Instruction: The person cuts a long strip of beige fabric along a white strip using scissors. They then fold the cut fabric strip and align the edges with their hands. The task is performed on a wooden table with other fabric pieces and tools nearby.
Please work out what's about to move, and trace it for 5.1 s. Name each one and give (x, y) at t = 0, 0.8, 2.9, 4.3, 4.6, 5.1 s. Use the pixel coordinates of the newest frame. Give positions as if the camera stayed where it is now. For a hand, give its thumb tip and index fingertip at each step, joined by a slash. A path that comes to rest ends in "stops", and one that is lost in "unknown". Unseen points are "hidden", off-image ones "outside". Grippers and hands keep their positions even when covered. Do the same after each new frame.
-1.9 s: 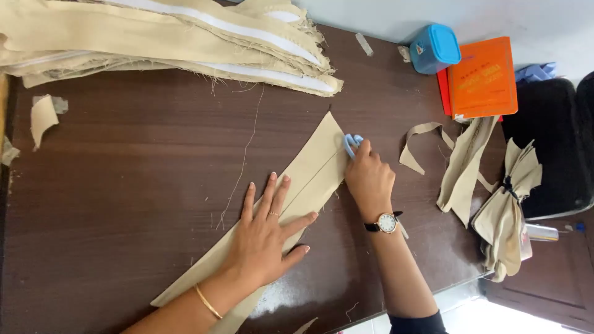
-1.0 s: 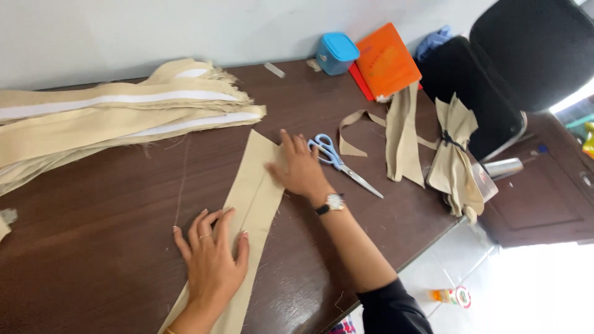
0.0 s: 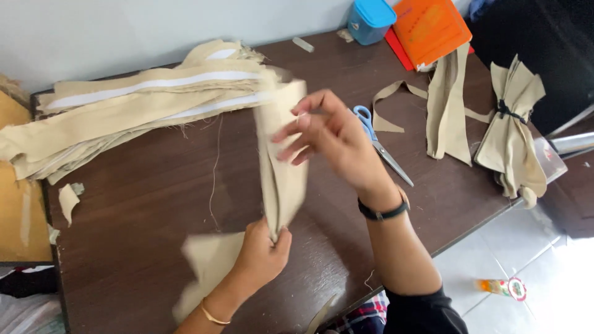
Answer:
plain beige fabric piece with center seam: (277, 204) (252, 217) (451, 119) stops
long beige fabric strip with white stripe: (153, 84) (153, 84) (153, 84) (241, 186) (271, 223) (295, 204)
left hand: (285, 227)/(268, 242) (231, 195)/(240, 196) (281, 216)/(291, 208) (236, 187)/(243, 167) (279, 224)/(295, 213) (290, 236)/(308, 230)
right hand: (302, 119)/(300, 118) (276, 271)/(300, 279) (460, 125)/(460, 109) (274, 279)/(278, 275) (293, 160)/(286, 162) (339, 136)/(339, 133)

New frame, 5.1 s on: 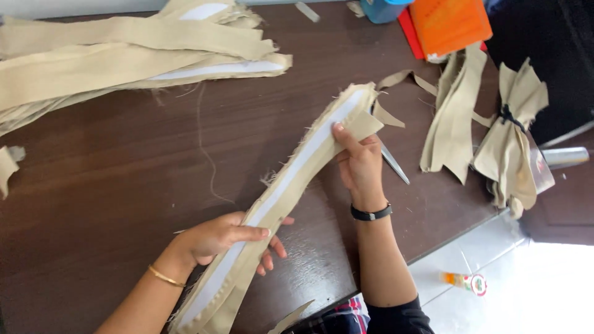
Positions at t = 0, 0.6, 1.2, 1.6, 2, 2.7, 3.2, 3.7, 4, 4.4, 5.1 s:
blue-handled scissors: (385, 153) (385, 153) (385, 153) (385, 153) (385, 153) (385, 153) (385, 153) (385, 153) (385, 153) (336, 140) (342, 201)
long beige fabric strip with white stripe: (278, 195) (272, 156) (284, 143) (277, 133) (246, 127) (137, 158) (115, 162) (84, 165) (88, 163) (130, 169) (124, 170)
left hand: (269, 234)/(290, 226) (131, 160)/(225, 152) (109, 150)/(199, 141) (110, 145)/(178, 134) (145, 145)/(143, 135) (225, 181)/(235, 176) (202, 187)/(212, 176) (176, 203)/(168, 208) (178, 204)/(172, 205) (229, 197)/(233, 192) (233, 192)/(234, 165)
right hand: (336, 125)/(336, 121) (372, 116)/(382, 107) (386, 114)/(393, 108) (383, 114)/(391, 108) (373, 116)/(377, 110) (263, 172)/(270, 159) (316, 135)/(348, 108) (306, 146)/(331, 119) (305, 145)/(333, 117) (300, 166)/(308, 167) (349, 249)/(365, 228)

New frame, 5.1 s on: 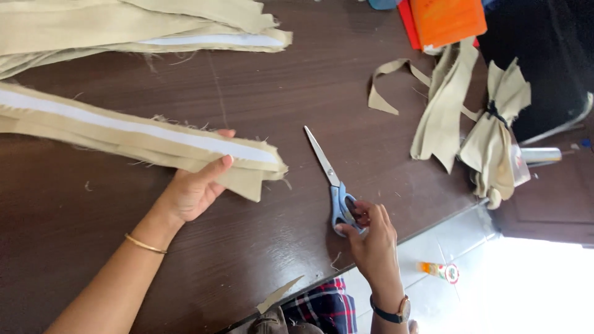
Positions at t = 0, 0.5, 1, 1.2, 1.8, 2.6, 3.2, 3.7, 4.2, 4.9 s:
blue-handled scissors: (334, 181) (316, 219) (333, 243) (336, 251) (308, 257) stops
long beige fabric strip with white stripe: (116, 128) (109, 136) (118, 141) (141, 146) (164, 151) stops
left hand: (229, 160)/(230, 135) (239, 172)/(249, 138) (249, 177)/(267, 177) (267, 194)/(281, 194) (269, 205)/(294, 200) (267, 208)/(296, 189) (267, 208)/(293, 188) (268, 208)/(294, 201) (266, 207)/(292, 192) (266, 206)/(288, 207)
right hand: (339, 225)/(355, 206) (327, 255)/(316, 250) (363, 314)/(321, 289) (343, 315)/(314, 284) (297, 330)/(296, 286) (290, 317)/(295, 292) (286, 303)/(292, 295) (288, 306)/(294, 290) (288, 297)/(294, 294) (286, 296)/(294, 300)

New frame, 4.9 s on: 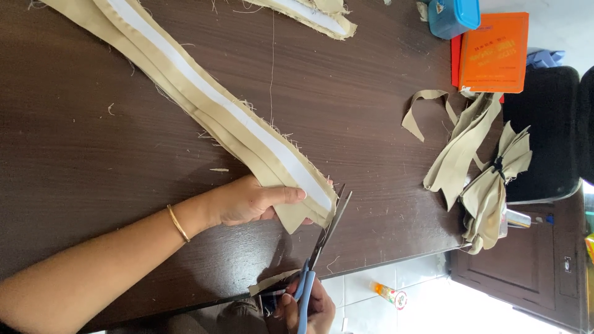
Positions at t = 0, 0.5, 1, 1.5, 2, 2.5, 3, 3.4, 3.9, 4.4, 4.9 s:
blue-handled scissors: (315, 255) (315, 257) (317, 261) (316, 259) (316, 261) (315, 262) (315, 263) (322, 268) (321, 261) stops
left hand: (301, 195)/(318, 202) (303, 196)/(316, 209) (301, 200)/(315, 213) (301, 201)/(310, 219) (300, 202)/(326, 185) (299, 202)/(324, 185) (295, 201)/(322, 186) (293, 204)/(320, 191) (294, 208)/(308, 215) (294, 210)/(319, 197) (291, 209)/(319, 197)
right hand: (282, 289)/(286, 295) (285, 295)/(290, 300) (294, 308)/(294, 302) (292, 298)/(296, 301) (292, 299)/(297, 303) (290, 301)/(297, 306) (290, 303)/(300, 310) (302, 317)/(308, 313) (301, 310)/(307, 304) (303, 300)/(315, 305) (313, 299)/(323, 306)

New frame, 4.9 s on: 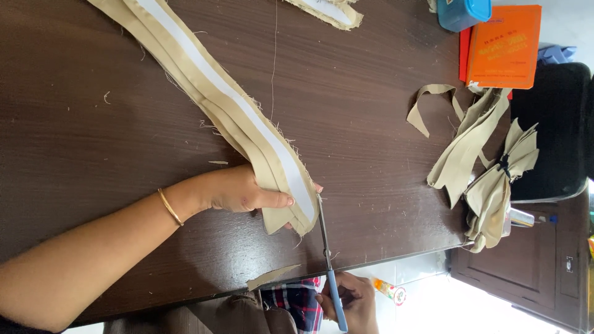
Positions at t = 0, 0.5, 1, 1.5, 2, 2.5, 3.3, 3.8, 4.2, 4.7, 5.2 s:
right hand: (313, 294)/(323, 301) (318, 309)/(323, 301) (316, 299)/(323, 293) (313, 288)/(325, 296) (322, 307)/(322, 294) (312, 292)/(325, 294) (309, 307)/(310, 296) (310, 299)/(317, 298) (321, 308)/(321, 296) (312, 292)/(323, 294) (313, 290)/(323, 294)

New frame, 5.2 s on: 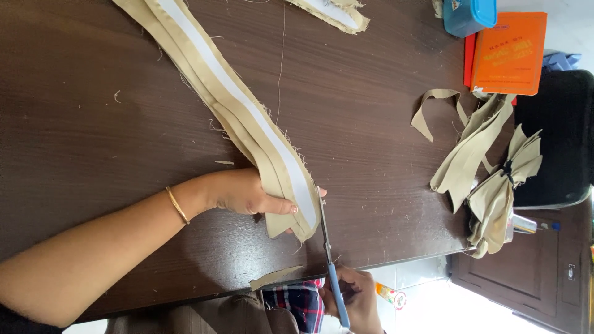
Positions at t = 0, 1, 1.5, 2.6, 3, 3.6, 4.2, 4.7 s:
left hand: (297, 210)/(325, 196) (304, 206)/(337, 181) stops
right hand: (317, 290)/(327, 294) (304, 309)/(305, 296) (301, 304)/(307, 296) (308, 309)/(310, 299) (306, 306)/(312, 296) (303, 295)/(311, 295) stops

